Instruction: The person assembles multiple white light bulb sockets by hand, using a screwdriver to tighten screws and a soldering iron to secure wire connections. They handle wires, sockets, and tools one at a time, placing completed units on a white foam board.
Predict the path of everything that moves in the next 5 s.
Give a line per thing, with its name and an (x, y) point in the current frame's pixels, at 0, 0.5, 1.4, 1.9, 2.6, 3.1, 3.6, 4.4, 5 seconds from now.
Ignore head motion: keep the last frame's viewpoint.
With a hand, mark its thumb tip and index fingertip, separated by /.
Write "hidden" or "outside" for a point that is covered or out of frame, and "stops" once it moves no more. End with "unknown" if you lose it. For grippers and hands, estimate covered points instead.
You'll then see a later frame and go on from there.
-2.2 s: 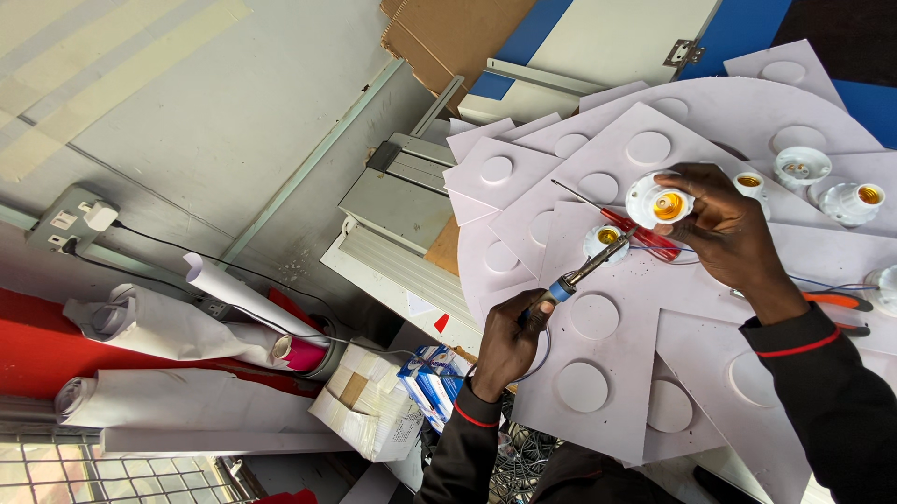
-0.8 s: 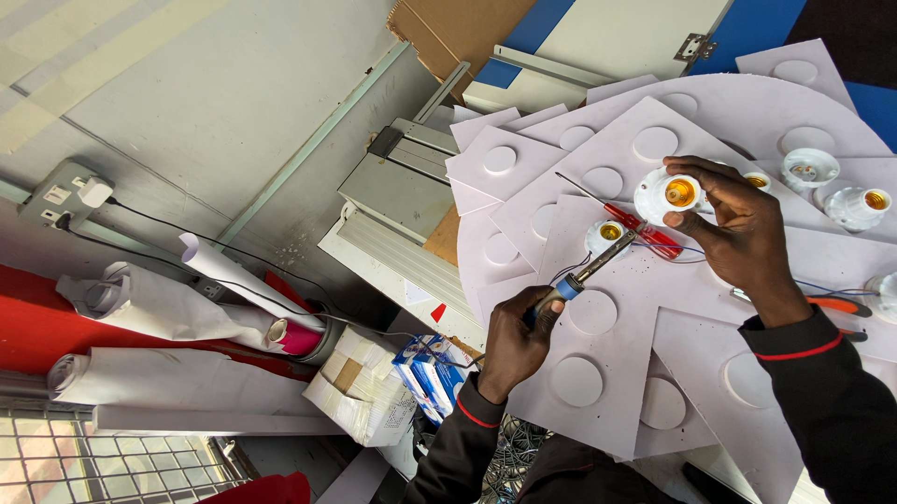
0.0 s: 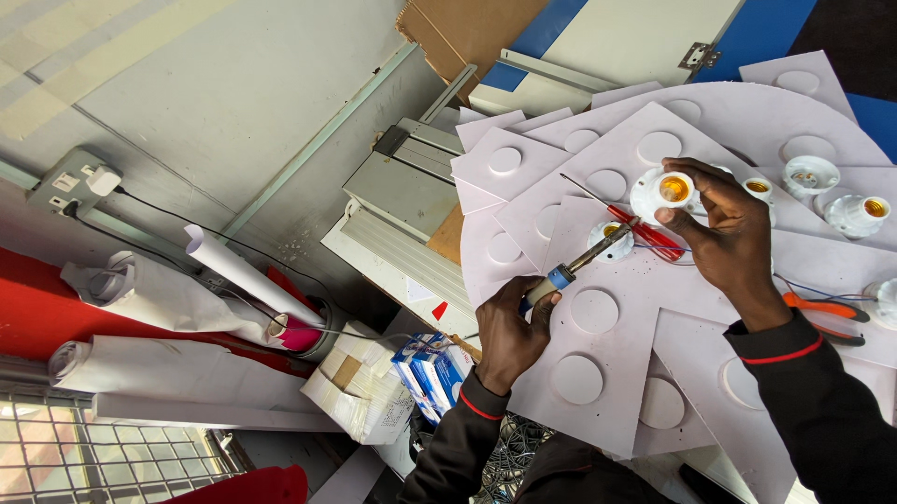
soldering iron with blue-grey handle: (563, 276) (556, 274) (546, 264) (549, 263) (554, 262) (546, 261) (553, 273) (579, 289) (569, 287)
white light bulb socket: (664, 195) (655, 198) (650, 197) (652, 195) (697, 174) (659, 211) (669, 236) (723, 219) (709, 215)
left hand: (555, 293)/(541, 281) (544, 284)/(540, 289) (535, 278)/(523, 277) (533, 279)/(527, 272) (549, 275)/(531, 274) (541, 276)/(530, 273) (548, 288)/(535, 283) (572, 303)/(556, 290) (560, 300)/(545, 289)
right hand: (657, 211)/(668, 168) (649, 213)/(658, 169) (644, 209)/(651, 181) (646, 206)/(657, 170) (689, 187)/(710, 149) (688, 203)/(676, 184) (679, 250)/(675, 212) (759, 226)/(728, 186) (738, 223)/(723, 188)

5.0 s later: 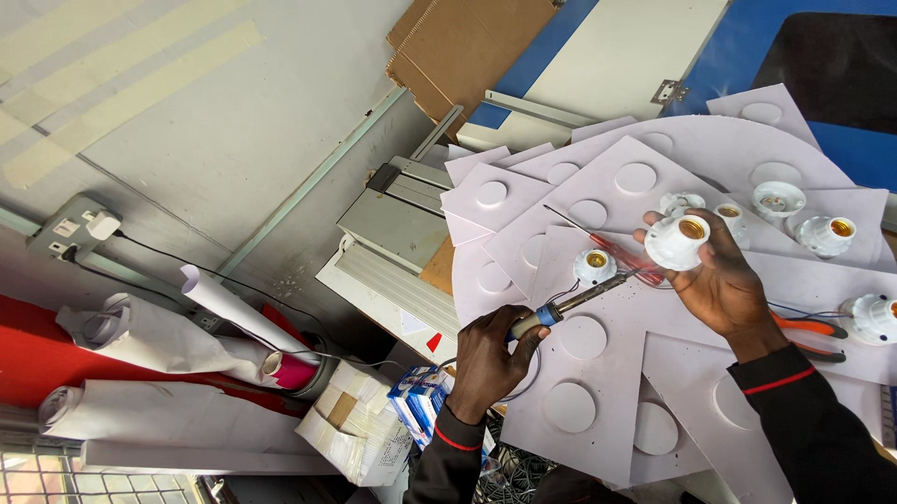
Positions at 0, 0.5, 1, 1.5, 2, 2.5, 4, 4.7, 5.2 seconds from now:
soldering iron with blue-grey handle: (551, 314) (547, 307) (563, 313) (578, 314) (576, 314) (574, 313) (562, 300) stops
white light bulb socket: (677, 241) (676, 256) (694, 245) (700, 244) (693, 248) (690, 253) (683, 253) (679, 249) (676, 247)
left hand: (542, 327)/(528, 317) (540, 321)/(528, 310) (554, 327)/(541, 317) (571, 329)/(556, 316) (570, 329)/(553, 316) (569, 328)/(554, 317) (555, 311)/(540, 307) (553, 309)/(541, 300) (552, 308)/(542, 299)
right hand: (703, 248)/(688, 216) (690, 285)/(692, 223) (732, 255)/(683, 222) (742, 260)/(688, 220) (730, 264)/(688, 226) (705, 269)/(691, 235) (687, 267)/(690, 240) (683, 261)/(694, 240) (678, 263)/(689, 238)

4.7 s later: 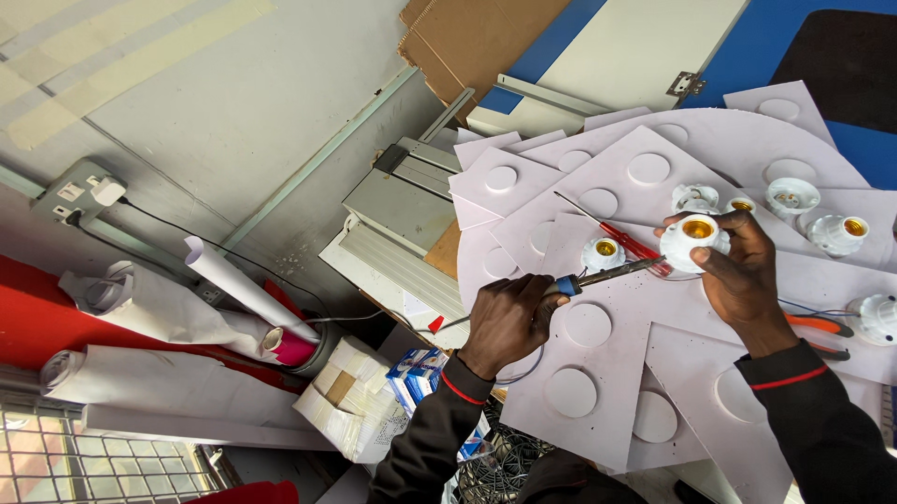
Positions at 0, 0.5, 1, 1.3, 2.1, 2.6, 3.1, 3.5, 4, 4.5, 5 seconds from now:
soldering iron with blue-grey handle: (570, 286) (570, 286) (566, 282) (559, 279) (547, 283) (540, 280) (509, 259) (432, 211) (424, 195) (426, 203) (428, 204)
white light bulb socket: (692, 242) (690, 240) (685, 234) (679, 232) (662, 235) (654, 238) (712, 191) (638, 224) (646, 233) (619, 238) (617, 235)
left hand: (563, 296)/(550, 287) (562, 295)/(551, 286) (559, 291)/(549, 281) (561, 290)/(540, 284) (543, 291)/(531, 285) (540, 287)/(523, 280) (511, 272)/(497, 260) (433, 231)/(424, 215) (423, 224)/(419, 200) (426, 229)/(419, 209) (466, 201)/(465, 198)
right hand: (696, 253)/(708, 234) (691, 256)/(704, 231) (685, 247)/(699, 225) (678, 246)/(689, 222) (660, 249)/(673, 222) (652, 252)/(665, 223) (715, 198)/(735, 186) (634, 230)/(637, 208) (644, 242)/(648, 219) (620, 248)/(622, 226) (621, 241)/(618, 227)

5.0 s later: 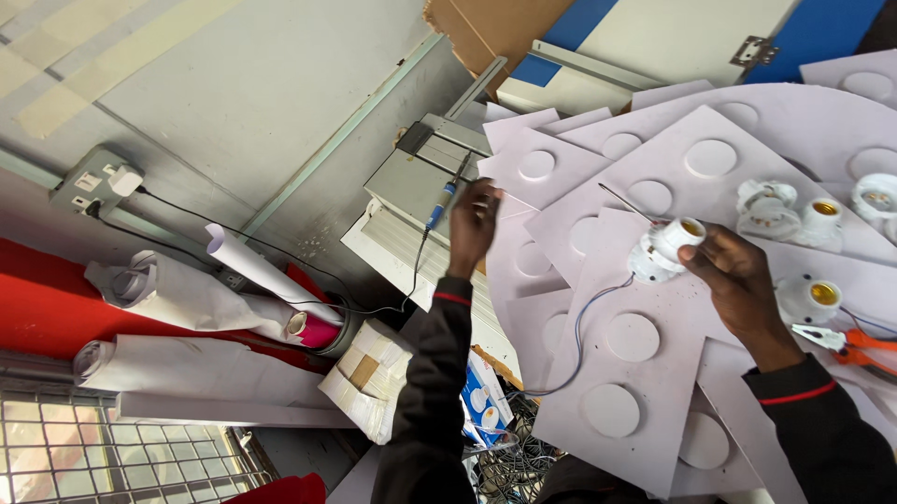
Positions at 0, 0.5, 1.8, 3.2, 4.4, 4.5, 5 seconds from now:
white light bulb socket: (676, 242) (687, 287) (721, 278) (702, 310) (531, 318) (542, 317) (562, 308)
thin blue and black wire pair: (579, 340) (579, 340) (579, 340) hidden (587, 309) (604, 307) (630, 308)
left hand: (499, 193)/(497, 189) (670, 306)/(661, 261) (700, 303)/(704, 292) (702, 362)/(705, 277) (528, 329)/(522, 293) (541, 333)/(532, 290) (568, 326)/(549, 288)
right hand: (681, 251)/(676, 233) (698, 306)/(691, 262) (755, 310)/(760, 244) (707, 328)/(703, 277) (603, 316)/(588, 304) (618, 314)/(608, 303) (642, 311)/(636, 307)

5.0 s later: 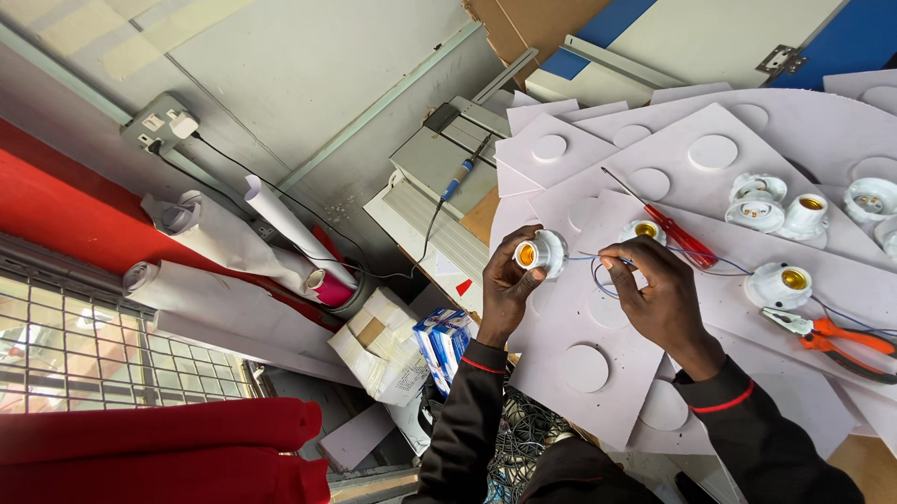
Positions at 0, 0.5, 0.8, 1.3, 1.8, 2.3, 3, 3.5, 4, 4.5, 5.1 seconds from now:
white light bulb socket: (540, 255) (553, 254) (557, 255) (565, 260) (572, 267) (580, 275) (578, 273) (578, 279) (578, 263) (576, 259) (585, 264)
thin blue and black wire pair: (598, 258) (597, 258) (599, 261) (598, 265) (601, 269) (603, 272) (600, 281) (602, 281) (599, 258) stops
left hand: (542, 270)/(531, 237) (562, 275)/(545, 239) (570, 276)/(553, 240) (580, 282)/(569, 256) (589, 291)/(555, 267) (582, 294)/(581, 275) (600, 294)/(583, 274) (589, 303)/(592, 257) (581, 282)/(573, 248) (578, 275)/(560, 253) (588, 282)/(570, 257)
right hand: (606, 259)/(602, 256) (608, 262)/(601, 259) (611, 264)/(603, 261) (612, 277)/(598, 269) (613, 280)/(606, 272) (615, 273)/(612, 254) (603, 292)/(586, 278) (600, 293)/(596, 290) (599, 266)/(594, 256) (609, 258)/(606, 258) (608, 258)/(606, 261)

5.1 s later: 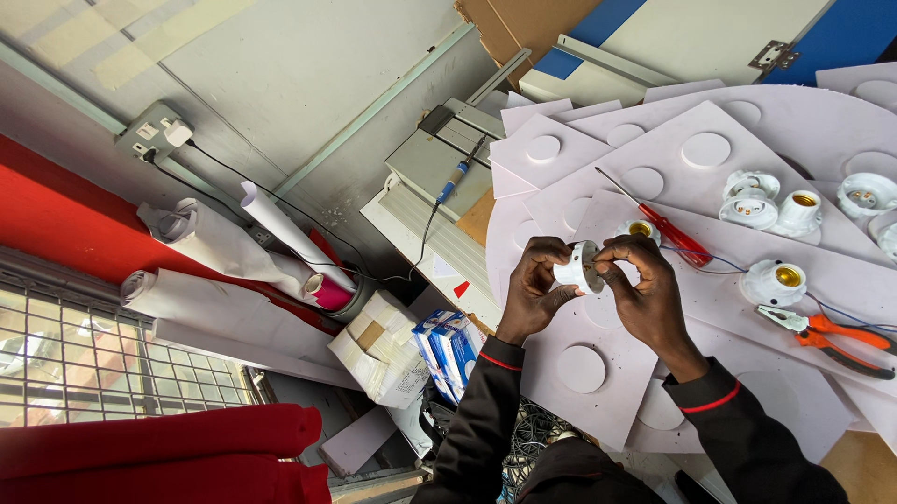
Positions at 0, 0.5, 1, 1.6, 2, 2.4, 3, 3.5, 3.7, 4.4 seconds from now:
white light bulb socket: (579, 267) (582, 270) (582, 275) (562, 266) (587, 253) (590, 267) (592, 298) (597, 315) (602, 317) (607, 317)
thin blue and black wire pair: (597, 262) (598, 263) (597, 256) (541, 258) (508, 256) hidden hidden hidden hidden (515, 351)
left hand: (582, 285)/(564, 261) (584, 286)/(567, 263) (587, 295)/(583, 259) (533, 250)/(539, 253) (435, 263)/(442, 266) (575, 294)/(581, 255) (566, 291)/(571, 300) (606, 352)/(579, 292) (597, 361)/(576, 321) (595, 351)/(580, 307)
right hand: (601, 261)/(599, 264) (598, 261)/(599, 263) (599, 268)/(605, 255) (550, 295)/(566, 233) (591, 286)/(588, 215) (598, 287)/(579, 219) (599, 334)/(597, 276) (607, 326)/(580, 279) (610, 333)/(589, 273) (613, 343)/(593, 302)

